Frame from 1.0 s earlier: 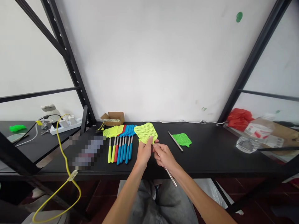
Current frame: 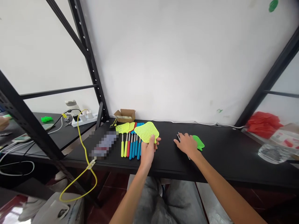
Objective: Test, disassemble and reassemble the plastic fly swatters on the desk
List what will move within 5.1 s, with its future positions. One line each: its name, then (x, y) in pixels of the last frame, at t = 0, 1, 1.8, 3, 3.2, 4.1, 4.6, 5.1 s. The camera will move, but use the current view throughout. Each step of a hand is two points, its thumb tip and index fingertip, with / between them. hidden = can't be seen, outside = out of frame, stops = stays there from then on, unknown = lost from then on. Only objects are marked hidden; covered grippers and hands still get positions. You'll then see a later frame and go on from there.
yellow swatter head: (147, 131) (149, 138) (186, 131) (207, 142) (211, 144) stops
green swatter head: (198, 142) (182, 140) (206, 144) hidden hidden hidden hidden hidden
metal rod: (183, 146) (163, 145) stops
blue swatter head: (148, 127) (148, 127) (148, 127) (148, 127) (153, 122) (178, 113) (172, 115) (128, 117)
blue handle grip: hidden hidden (143, 147) (150, 142) (151, 141) (170, 149) (149, 141) (154, 146)
metal rod: hidden hidden (145, 136) (145, 136) (151, 134) (172, 133) (181, 147) (175, 163)
left hand: (155, 136)/(161, 139) (158, 141)/(162, 145) (178, 143)/(177, 146) (146, 144)/(142, 146) (149, 142)/(145, 145) (167, 146)/(171, 156) (152, 145)/(149, 141) (141, 121)/(143, 130)
right hand: (176, 139)/(179, 135) (180, 140)/(181, 137) (186, 135)/(186, 134) (207, 143)/(207, 143) (199, 141)/(196, 140) (180, 116)/(177, 124) (177, 127)/(174, 132) (165, 139)/(165, 147)

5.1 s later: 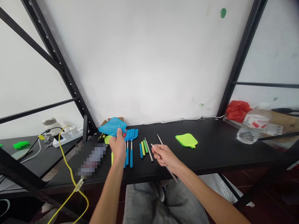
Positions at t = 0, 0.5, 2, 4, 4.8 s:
blue swatter head: (113, 127) (138, 134) (185, 138) (185, 138) hidden
metal rod: (165, 164) (154, 148) (148, 148) stops
blue swatter head: (135, 133) hidden (165, 117) hidden (182, 139)
blue handle grip: (131, 159) hidden (168, 153) (136, 154) (136, 154)
metal rod: (131, 145) hidden (167, 136) hidden (150, 147)
left hand: (127, 129)/(130, 137) (144, 138)/(142, 150) (171, 159)/(175, 174) unknown
right hand: (152, 142)/(154, 150) (151, 134)/(150, 131) (167, 126)/(171, 127) (151, 137)/(152, 133) (191, 134)/(194, 130)

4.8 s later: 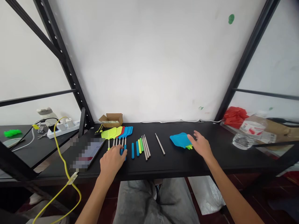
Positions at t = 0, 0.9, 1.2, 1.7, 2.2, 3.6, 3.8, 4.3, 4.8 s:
blue swatter head: (129, 131) (135, 125) (175, 128) (182, 126) (186, 125) (186, 128) (186, 129) (188, 128) (225, 126)
blue handle grip: (125, 150) (128, 144) (158, 154) (173, 162) (180, 170) (182, 168) (182, 175) (183, 187) outside
metal rod: (125, 141) (131, 135) (166, 142) (177, 148) (183, 147) (184, 152) (184, 154) (185, 159) (209, 152)
left hand: (126, 150)/(123, 150) (128, 148)/(125, 153) (154, 158)/(153, 165) (170, 164)/(170, 181) (177, 173)/(180, 190) (182, 169)/(184, 189) (177, 169)/(184, 187) (176, 182)/(184, 201) (187, 207)/(186, 194)
right hand: (189, 135)/(192, 132) (184, 138)/(181, 135) (168, 142)/(161, 142) (179, 139)/(174, 145) (183, 137)/(181, 143) (186, 138)/(186, 148) (184, 140)/(186, 149) (186, 142)/(189, 152) (215, 133)/(218, 139)

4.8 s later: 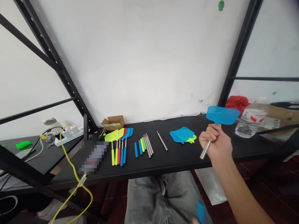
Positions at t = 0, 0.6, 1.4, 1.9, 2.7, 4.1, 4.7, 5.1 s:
yellow handle grip: (143, 145) (143, 145) (143, 145) (143, 145) (143, 145) (143, 145) (143, 145) (146, 138)
green handle grip: (144, 144) (144, 144) (144, 144) (144, 144) (144, 144) (144, 144) (144, 144) (148, 137)
blue swatter head: (222, 115) (184, 117) (152, 124) (133, 107) (176, 130) stops
blue handle grip: (200, 212) (135, 144) (135, 143) (135, 143) (135, 143) (135, 143) (138, 140) (140, 138)
metal rod: (208, 143) (188, 151) (178, 156) (173, 159) (188, 153) (161, 143) hidden hidden
left hand: (189, 196)/(189, 184) (137, 147)/(133, 144) (157, 130)/(157, 139) (144, 109)/(146, 115) (167, 135)/(166, 143) (160, 150)/(153, 139) (157, 153)/(153, 140) (157, 152)/(153, 140)
right hand: (213, 123)/(216, 129) (185, 128)/(182, 134) unknown

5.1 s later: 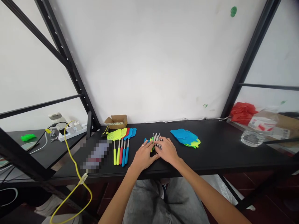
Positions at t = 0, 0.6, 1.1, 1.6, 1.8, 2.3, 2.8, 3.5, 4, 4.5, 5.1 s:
blue handle grip: (145, 140) (145, 141) (142, 146) stops
blue swatter head: (134, 132) (134, 132) (134, 132) (136, 133) (141, 129) (157, 116) (144, 112) (142, 112) (142, 113) (148, 113) (168, 120)
blue handle grip: (127, 156) (127, 156) (129, 153) (131, 151) (136, 152) (146, 144) (142, 145) (140, 146) (141, 146) (142, 146) (162, 153)
metal rod: (128, 143) (128, 143) (128, 143) (132, 143) (137, 141) (150, 132) (143, 132) (141, 132) (141, 133) (145, 133) (165, 138)
left hand: (160, 155)/(157, 143) (158, 154)/(155, 144) (132, 149)/(126, 152) (133, 149)/(131, 153) (137, 147)/(134, 153) (148, 141)/(149, 142) (143, 141)/(145, 139) (142, 142)/(144, 140) (142, 141)/(144, 140) (146, 141)/(148, 143) (165, 144)/(166, 147)
right hand: (157, 146)/(155, 142) (160, 147)/(158, 143) (159, 144)/(158, 142) (161, 142)/(159, 141) (162, 142)/(160, 140) (166, 138)/(163, 136) (170, 137)/(167, 135) (155, 149)/(156, 137) (158, 148)/(156, 138) (158, 142)/(157, 136) (164, 127)/(165, 131)

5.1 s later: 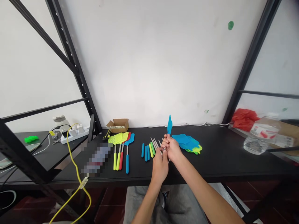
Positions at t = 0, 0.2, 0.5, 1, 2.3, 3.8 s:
blue swatter head: (170, 124) (169, 124) (169, 124) (167, 124) (175, 127) (144, 128)
blue handle grip: (164, 159) (166, 158) (167, 160) (167, 158) (140, 151) (140, 151)
metal rod: (167, 143) (168, 143) (168, 143) (167, 143) (179, 156) (179, 164)
left hand: (166, 149)/(167, 153) (169, 148)/(167, 154) (169, 148)/(167, 157) (167, 150)/(165, 161) (140, 140)/(139, 138) (149, 131)/(151, 138)
right hand: (166, 132)/(166, 136) (167, 131)/(167, 135) (167, 131)/(168, 136) (166, 133)/(167, 136) (176, 137)/(176, 140) (170, 144)/(171, 150)

